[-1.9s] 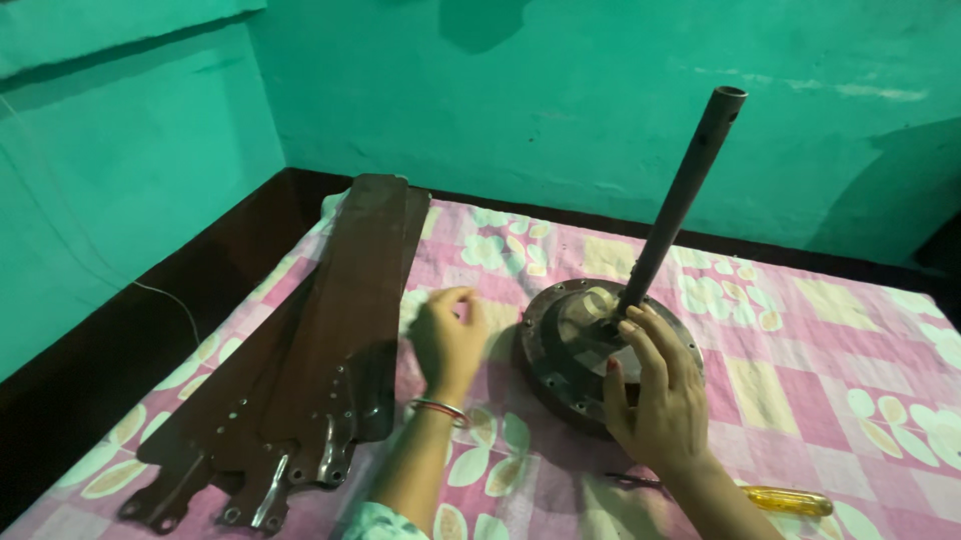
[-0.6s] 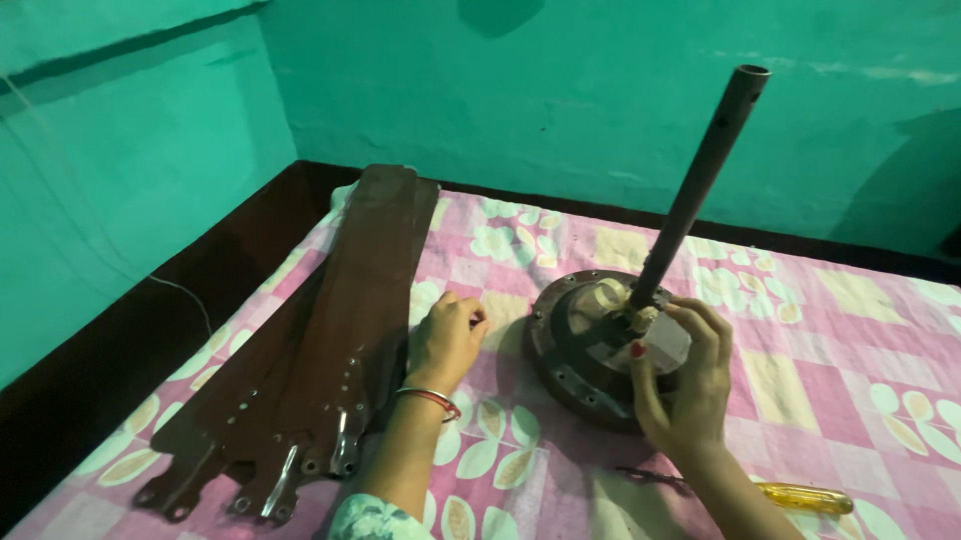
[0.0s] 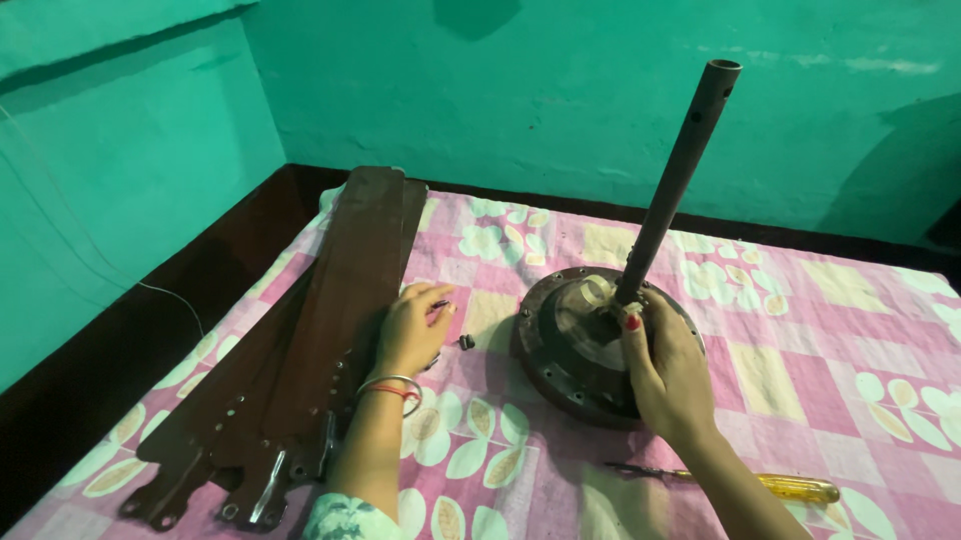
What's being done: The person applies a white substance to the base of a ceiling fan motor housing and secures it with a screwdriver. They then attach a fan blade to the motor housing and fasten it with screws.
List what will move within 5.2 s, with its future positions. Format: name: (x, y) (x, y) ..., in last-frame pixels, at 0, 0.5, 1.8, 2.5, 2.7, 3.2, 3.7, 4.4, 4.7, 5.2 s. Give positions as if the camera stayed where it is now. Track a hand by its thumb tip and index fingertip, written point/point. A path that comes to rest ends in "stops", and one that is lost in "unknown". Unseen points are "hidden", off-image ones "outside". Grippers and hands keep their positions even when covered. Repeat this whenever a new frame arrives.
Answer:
brown metal fan blade: (348, 300) (348, 300) (361, 283) (383, 223) (433, 247) (652, 272) (840, 326) (877, 339) (871, 345) (869, 348)
left hand: (452, 305)/(453, 287) (429, 287)/(422, 287) (330, 294)/(330, 303) (329, 237)/(342, 252) (380, 274)/(395, 277) (572, 295)/(586, 299) (754, 347)/(747, 341) (736, 378)/(723, 367) (724, 371)/(705, 330) (718, 402)/(700, 330)
right hand: (631, 319)/(640, 292) (591, 340)/(644, 280) (377, 386)/(393, 336) (436, 342)/(427, 338) (490, 317)/(475, 309) (742, 370)/(708, 361) (864, 366)/(831, 357) (850, 352)/(850, 357) (855, 369)/(858, 373) (843, 376)/(845, 372)

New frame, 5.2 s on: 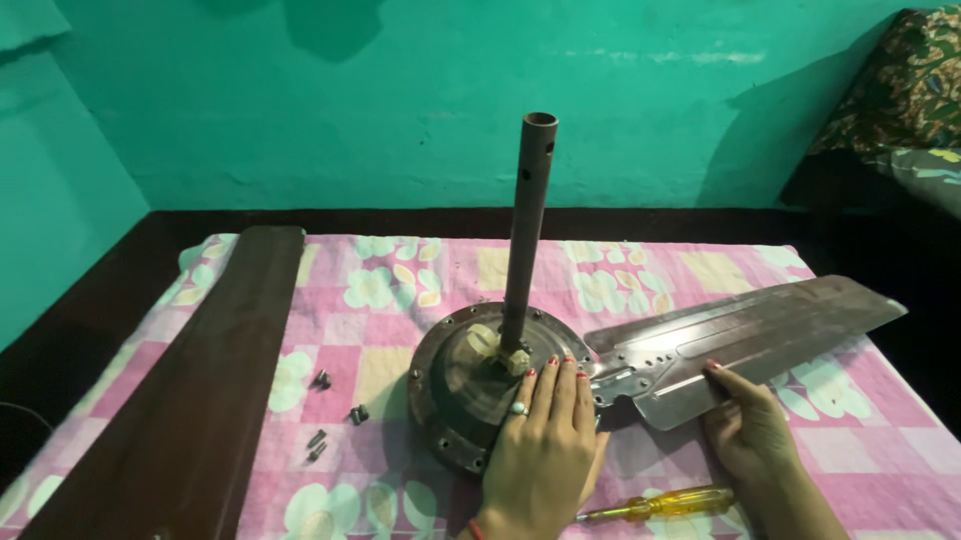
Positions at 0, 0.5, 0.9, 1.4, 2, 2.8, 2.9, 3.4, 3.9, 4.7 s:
brown metal fan blade: (739, 342) (784, 376) (789, 369) (789, 357) (775, 351) (767, 341) (766, 339) (744, 341) stops
left hand: (605, 441)/(579, 372) (607, 443)/(580, 378) (602, 424)/(580, 366) (587, 419)/(601, 366) (593, 420)/(595, 375) (586, 415)/(593, 367) (608, 429)/(598, 373) (485, 410)/(476, 395) (302, 380)/(306, 371) (311, 380)/(313, 372)
right hand: (721, 371)/(723, 366) (745, 384)/(755, 390) (749, 376)/(774, 388) (743, 371)/(766, 384) (730, 366)/(744, 377) (735, 358)/(808, 379) (729, 345)/(830, 365) (550, 421)/(590, 354) (382, 457)/(346, 394) (372, 444)/(354, 389)

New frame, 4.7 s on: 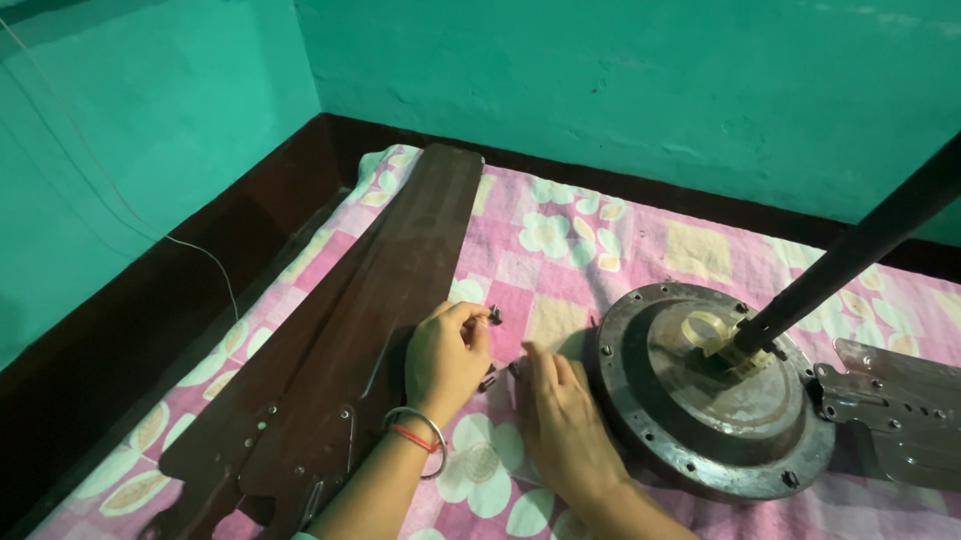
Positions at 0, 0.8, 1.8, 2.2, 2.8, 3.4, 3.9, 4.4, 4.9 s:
small dark screw: (518, 364) (518, 360) (889, 445) (951, 425) (959, 413) (813, 363) (819, 364) hidden hidden
left hand: (484, 321)/(486, 313) (520, 362)/(513, 344) outside outside outside outside outside outside outside
right hand: (535, 403)/(529, 343) (528, 393)/(527, 352) (888, 464)/(896, 432) (947, 434)/(951, 408) (959, 428)/(959, 402) (826, 376)/(818, 357) (834, 375)/(825, 356) (849, 391)/(833, 368) (831, 389)/(832, 369)

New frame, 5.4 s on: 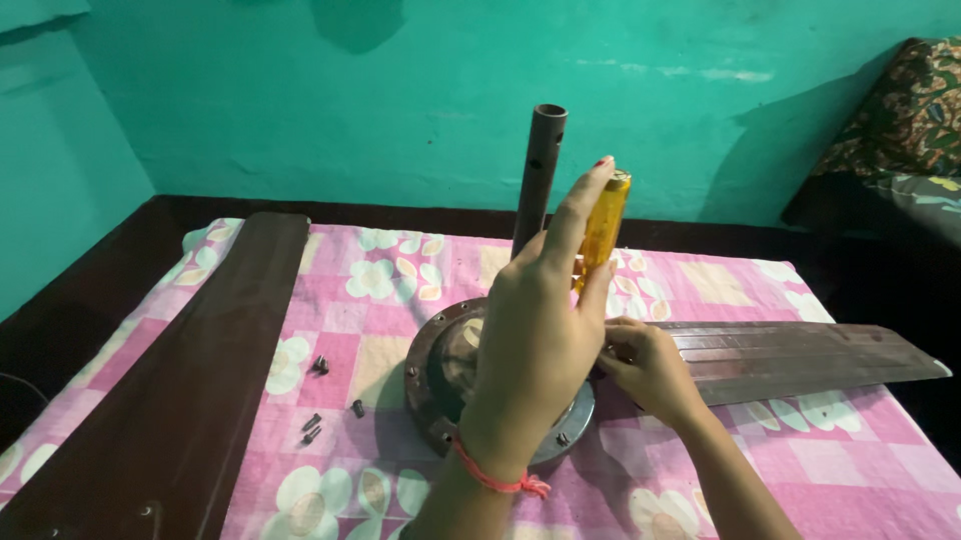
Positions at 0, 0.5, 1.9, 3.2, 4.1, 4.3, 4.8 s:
yellow-handled screwdriver: (593, 262) (613, 255) (628, 249) (648, 245) (635, 248) (636, 242) (627, 253)
left hand: (611, 257)/(601, 156) (618, 248)/(601, 155) (649, 242)/(644, 158) (659, 246)/(667, 167) (644, 240)/(648, 165) (642, 233)/(648, 155) (648, 241)/(644, 161)

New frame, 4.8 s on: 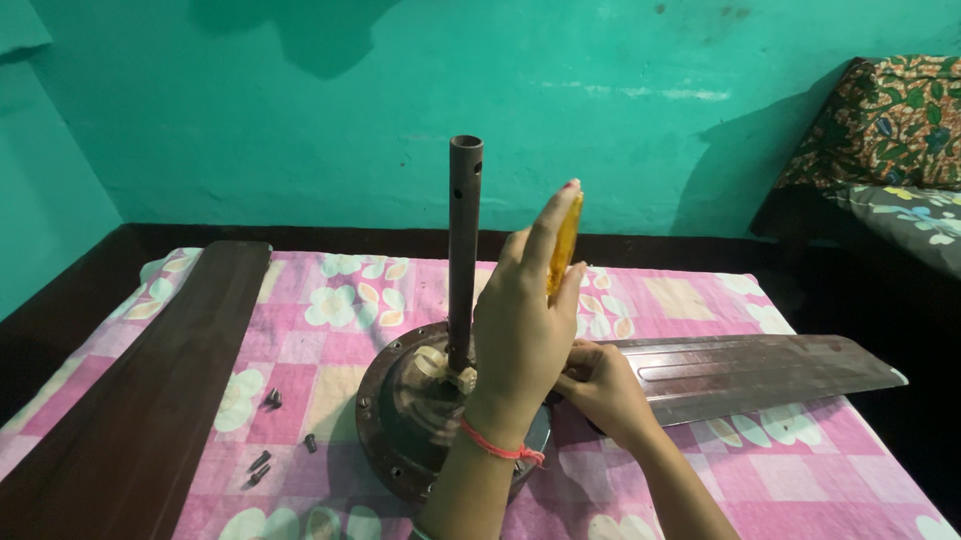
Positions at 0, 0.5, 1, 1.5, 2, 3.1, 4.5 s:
brown metal fan blade: (727, 375) (727, 375) (727, 375) (727, 375) (727, 375) (727, 375) (750, 377)
right hand: (544, 376)/(540, 364) (544, 372)/(539, 361) (543, 376)/(539, 365) (545, 374)/(540, 362) (546, 376)/(542, 364) (547, 374)/(543, 363) (695, 383)/(692, 383)

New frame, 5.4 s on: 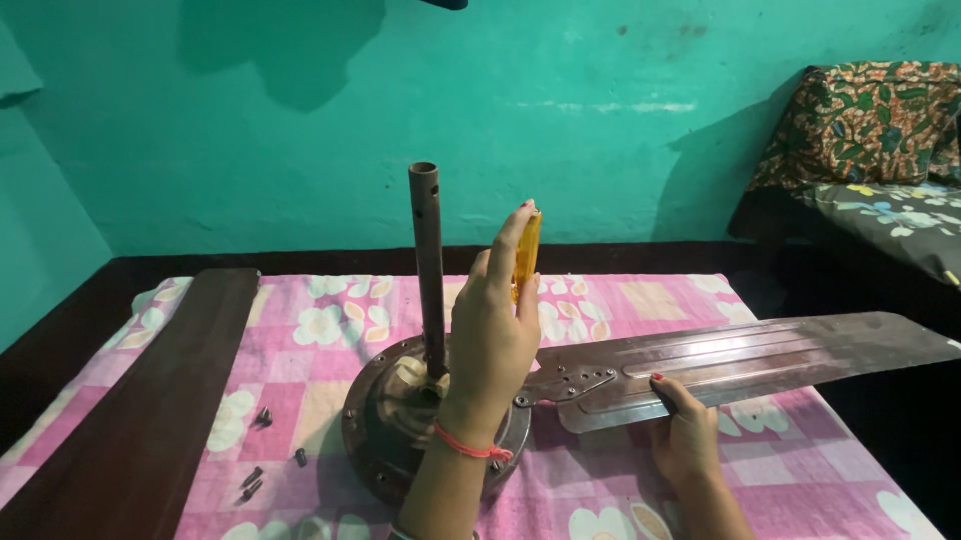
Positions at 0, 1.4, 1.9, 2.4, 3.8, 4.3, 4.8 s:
left hand: (536, 270)/(525, 203) (543, 249)/(535, 203) (541, 239)/(525, 201) (543, 240)/(533, 206) (545, 268)/(528, 199) (554, 273)/(530, 205) (552, 274)/(534, 212)

